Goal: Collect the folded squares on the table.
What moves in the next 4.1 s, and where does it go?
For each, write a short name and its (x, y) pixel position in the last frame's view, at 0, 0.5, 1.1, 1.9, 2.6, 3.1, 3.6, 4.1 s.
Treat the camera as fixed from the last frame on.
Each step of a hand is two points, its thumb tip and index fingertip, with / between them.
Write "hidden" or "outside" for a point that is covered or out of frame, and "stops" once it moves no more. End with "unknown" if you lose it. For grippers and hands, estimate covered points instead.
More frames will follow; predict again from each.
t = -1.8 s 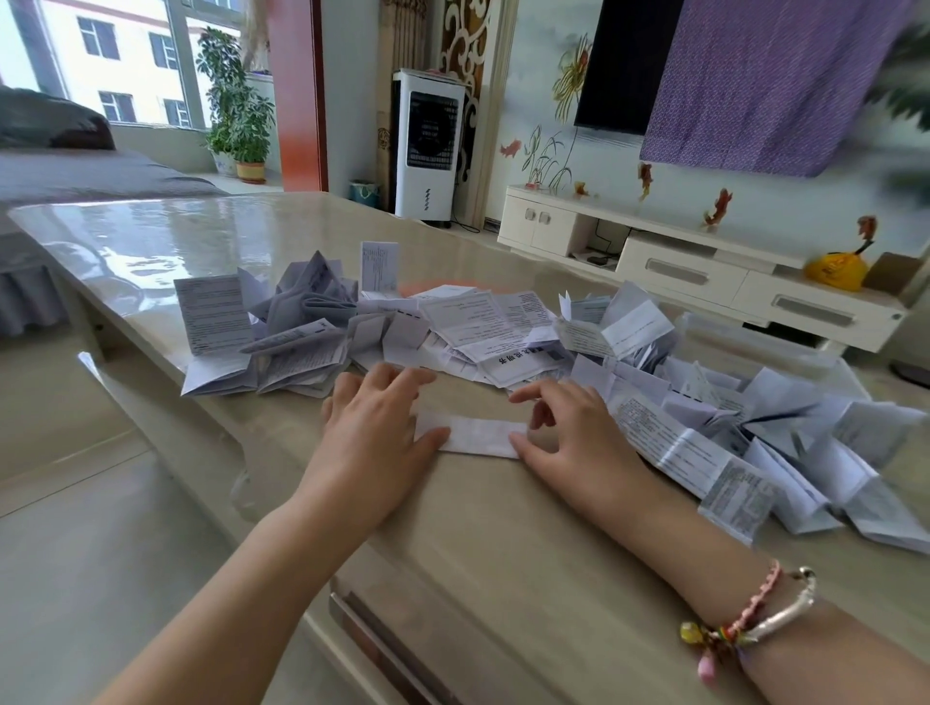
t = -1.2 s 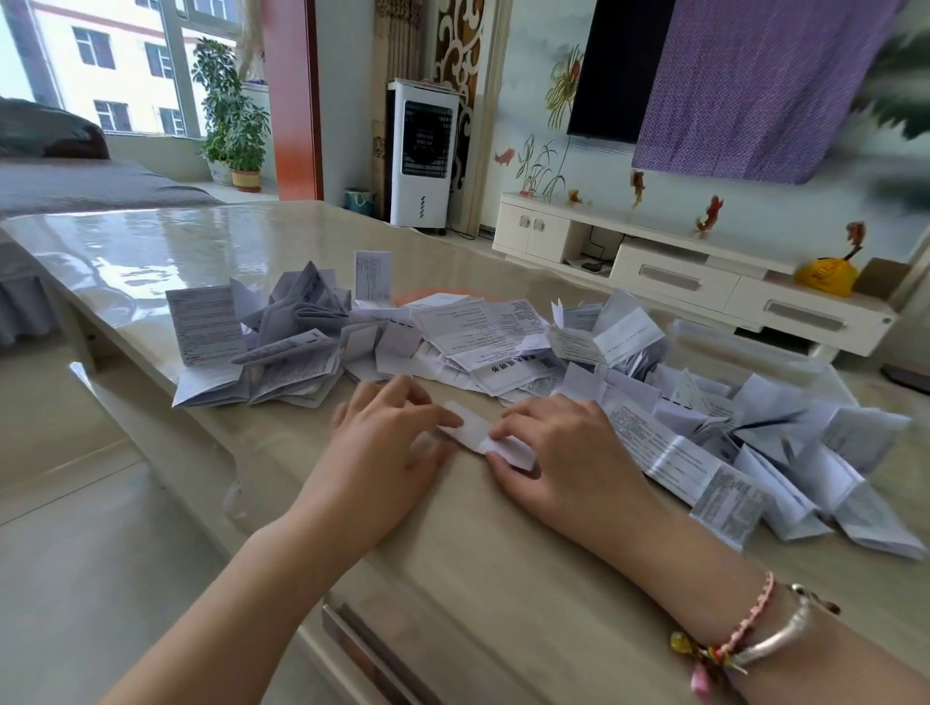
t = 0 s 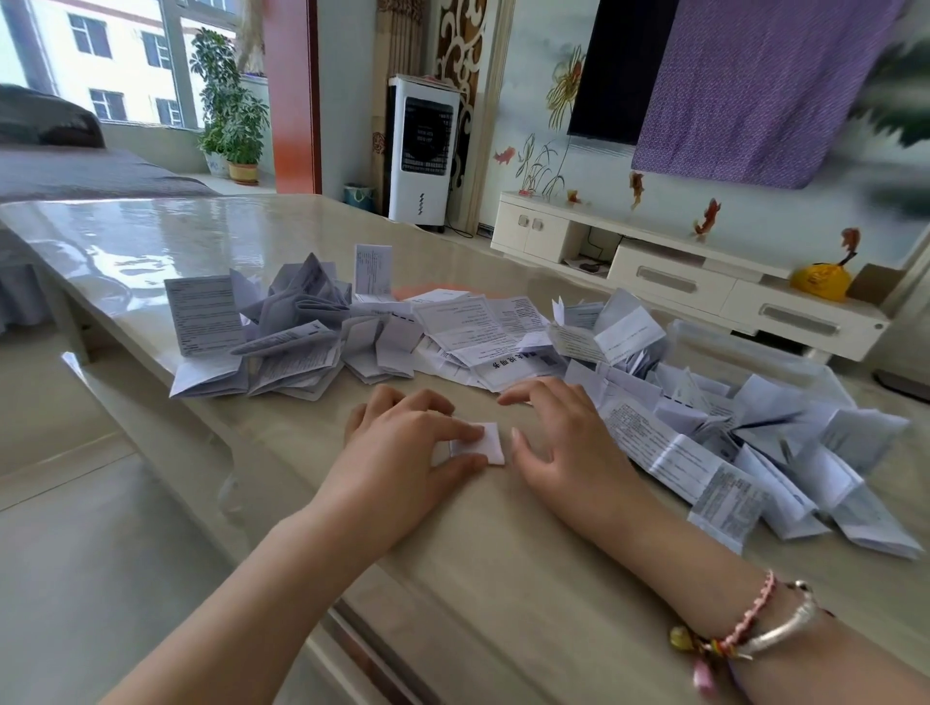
white folded paper slip: (478, 443) (377, 387) (377, 382) (376, 373) stops
white leaflet with bold heading: (477, 339) (477, 339) (464, 353) (480, 401) (491, 403) (491, 421) (489, 430) (492, 419)
left hand: (495, 446)/(491, 415) (385, 379)/(387, 375) (410, 397)/(424, 377) (488, 460)/(470, 428) (492, 423)/(461, 420) (453, 429)/(432, 377) (461, 440)/(476, 429) (476, 431)/(474, 438)
right hand: (510, 433)/(498, 402) (483, 387)/(488, 359) (460, 391)/(487, 379) (497, 474)/(503, 411) (535, 431)/(545, 434) (522, 431)/(550, 381) (507, 456)/(510, 430) (517, 442)/(513, 446)

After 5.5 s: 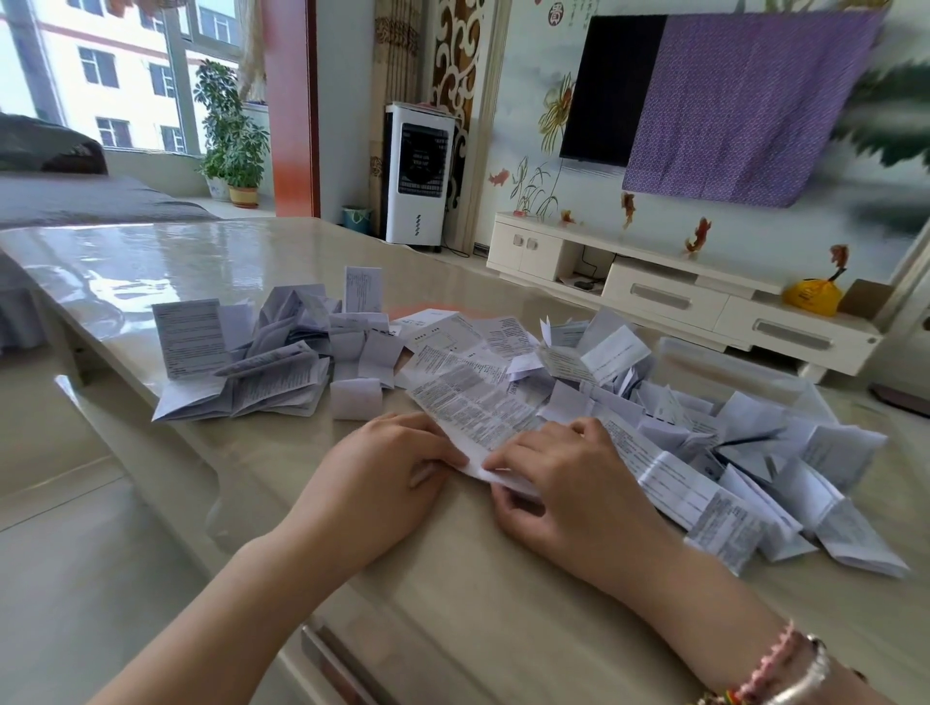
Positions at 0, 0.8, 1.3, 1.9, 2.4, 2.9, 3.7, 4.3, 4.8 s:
white leaflet with bold heading: (481, 462) (460, 459) (472, 461) (426, 418) (421, 392) (399, 382) stops
small densely printed leaflet: (472, 407) (472, 407) (472, 407) (472, 407) (491, 404) (498, 410) (495, 434) (493, 466) (489, 455)
left hand: (436, 469)/(469, 465) (461, 469)/(473, 425) (476, 474)/(500, 440) (412, 448)/(451, 434) (412, 421)/(438, 408) (460, 450)/(478, 413) (460, 442)/(467, 456) (465, 474)/(481, 444) (467, 461)/(470, 453)
right hand: (496, 487)/(488, 479) (477, 467)/(493, 416) (501, 476)/(490, 447) (511, 468)/(502, 440) (494, 453)/(514, 411) (518, 432)/(511, 413) (510, 447)/(515, 410) (511, 466)/(523, 404) (514, 465)/(512, 464)

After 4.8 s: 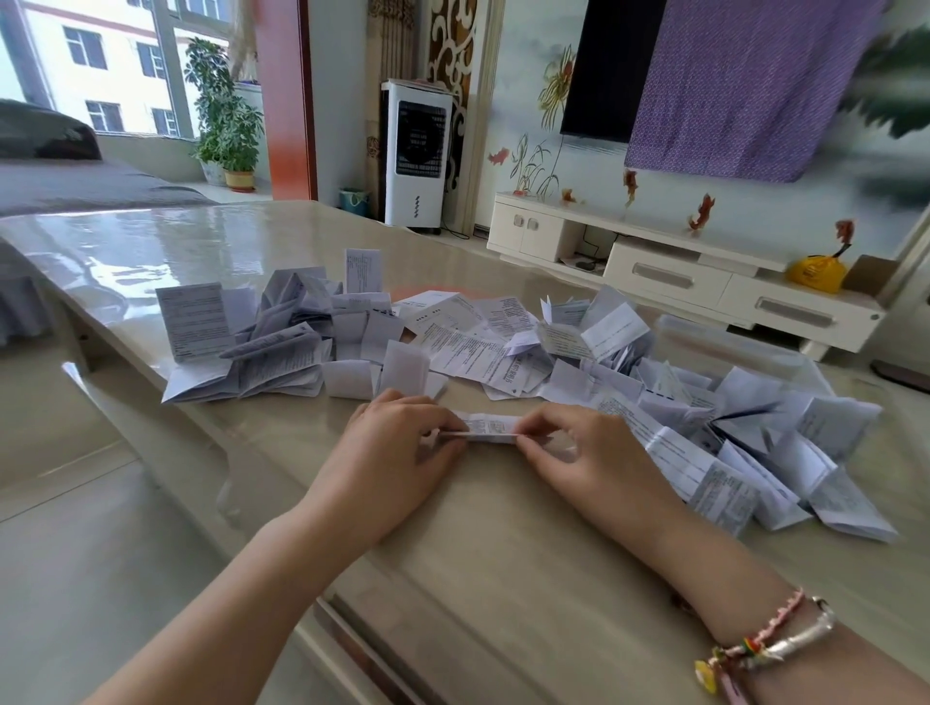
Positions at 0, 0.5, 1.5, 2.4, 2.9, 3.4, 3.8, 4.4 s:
small densely printed leaflet: (490, 427) (487, 452) (485, 445) (482, 447) (443, 410) (438, 405) (446, 398) (439, 388)
white creased medicine leaflet: (474, 359) (474, 359) (474, 359) (474, 359) (474, 359) (474, 351) (485, 381) (505, 453)
left hand: (469, 437)/(472, 429) (455, 440)/(472, 414) (480, 457)/(483, 443) (480, 450)/(471, 419) (449, 407)/(469, 395) (456, 409)/(473, 394) (451, 409)/(450, 397) (449, 467)/(489, 442)
right hand: (515, 440)/(513, 439) (511, 443)/(513, 416) (515, 452)/(495, 449) (489, 446)/(495, 402) (505, 397)/(495, 390) (499, 368)/(487, 394) (544, 425)/(512, 407) (518, 477)/(523, 439)

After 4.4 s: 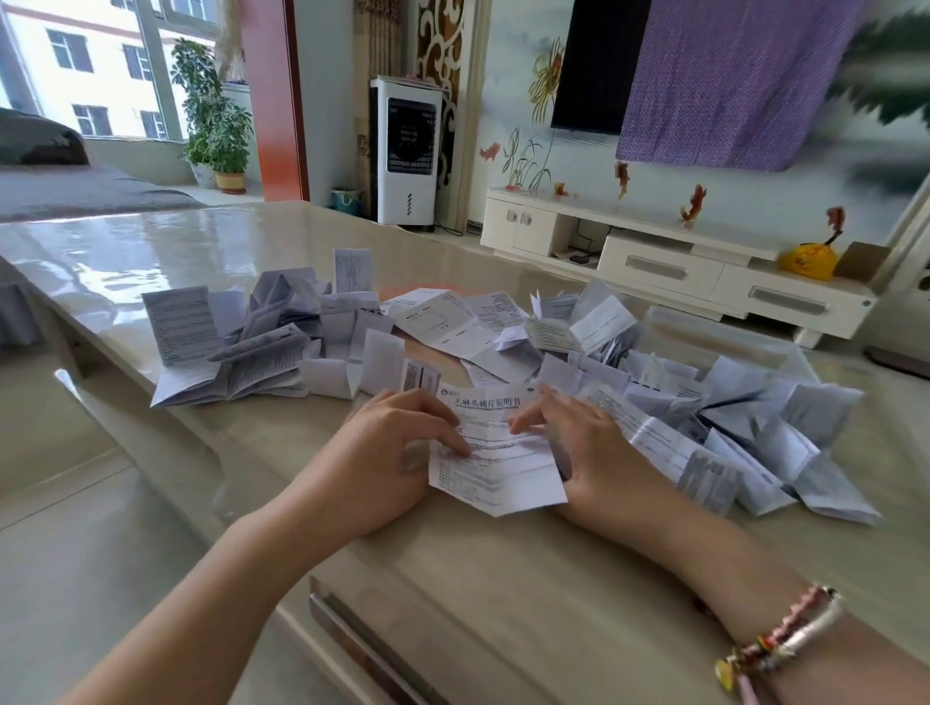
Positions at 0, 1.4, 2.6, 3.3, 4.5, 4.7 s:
white creased medicine leaflet: (494, 448) (482, 432) (477, 449) (492, 440) (489, 423) (489, 423)
vivo quick start guide: (450, 326) (450, 326) (450, 326) (450, 326) (450, 326) (393, 313)
left hand: (439, 463)/(478, 438) (481, 451)/(474, 448) (471, 457)/(468, 454) (486, 432)/(492, 416) (416, 393)/(408, 412) (412, 393)/(405, 412)
right hand: (507, 470)/(511, 433) (503, 450)/(499, 446) (503, 457)/(494, 453) (497, 440)/(484, 436) (454, 346)/(474, 322) (447, 351)/(474, 323)

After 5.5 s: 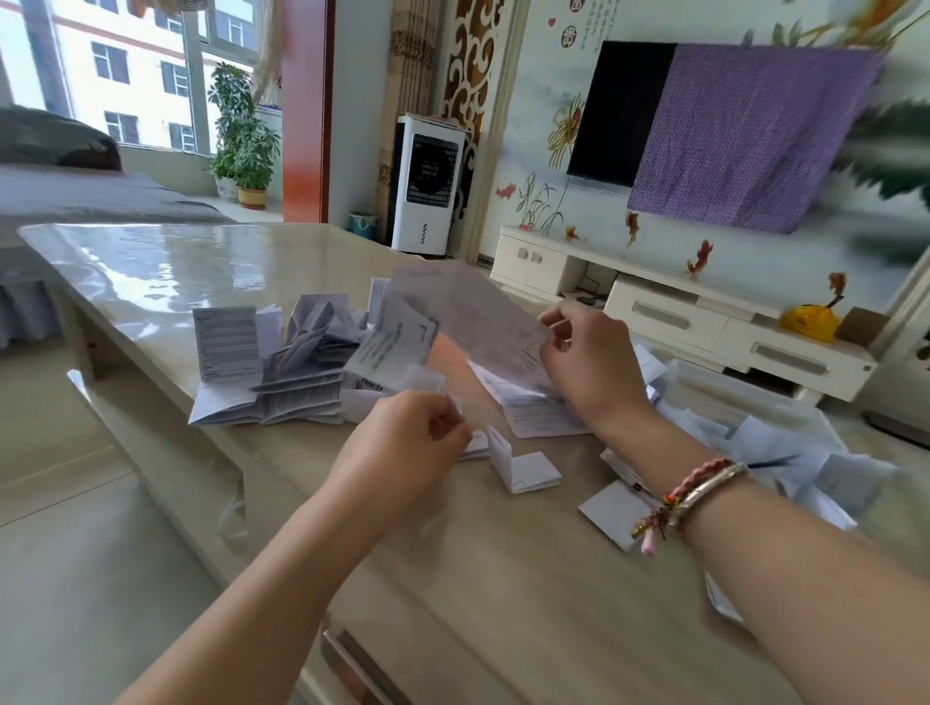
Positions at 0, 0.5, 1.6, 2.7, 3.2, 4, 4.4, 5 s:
white creased medicine leaflet: (522, 467) (522, 467) (522, 467) (522, 467) (522, 467) (523, 460) (493, 411) (488, 414)
vivo quick start guide: (480, 323) (537, 248) (548, 375) (478, 314) (440, 309) stops
large printed instruction sheet: (533, 408) (533, 408) (533, 408) (533, 408) (533, 408) (491, 341) (533, 344) (549, 487)
left hand: (466, 423)/(457, 444) (463, 335)/(469, 375) (552, 339)/(560, 335) (423, 336)/(432, 329) (421, 353)/(442, 349) (520, 460)/(526, 474) (523, 465)/(528, 429) (506, 514)/(505, 450)
right hand: (551, 332)/(538, 325) (597, 291)/(582, 273) (527, 389)/(536, 368) (503, 336)/(505, 323) (466, 370)/(494, 339) (515, 343)/(509, 348) (565, 356)/(558, 348) (598, 521)/(593, 510)

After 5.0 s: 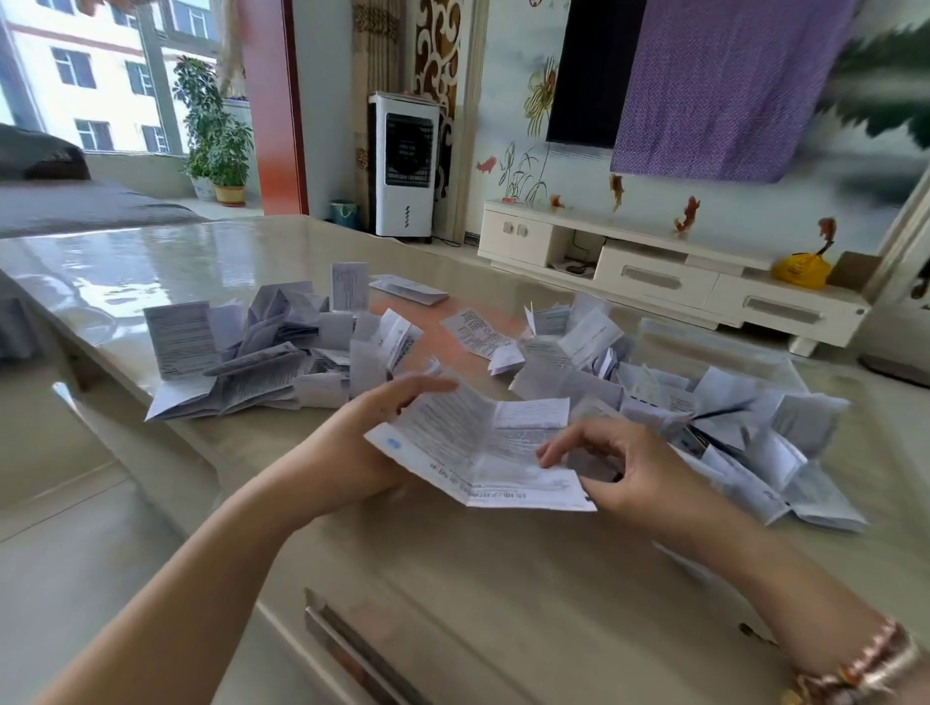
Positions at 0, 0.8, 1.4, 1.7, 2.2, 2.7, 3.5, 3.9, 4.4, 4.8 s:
large printed instruction sheet: (482, 448) (504, 460) (502, 452) (508, 462) (505, 470) (501, 469) (505, 475) (535, 459) (519, 442) (521, 453)
left hand: (454, 479)/(456, 419) (441, 466)/(403, 461) (508, 505)/(499, 451) (478, 450)/(461, 467) (468, 428)/(437, 383) (496, 446)/(466, 403) (501, 470)/(498, 440) (500, 460)/(508, 462) (490, 460)/(482, 448) (503, 456)/(507, 433)
right hand: (553, 479)/(544, 468) (560, 464)/(603, 469) (535, 487)/(514, 469) (545, 440)/(550, 461) (527, 433)/(563, 428) (505, 459)/(513, 418) (530, 495)/(508, 462) (569, 487)/(526, 455) (512, 440)/(529, 416) (517, 447)/(540, 383)

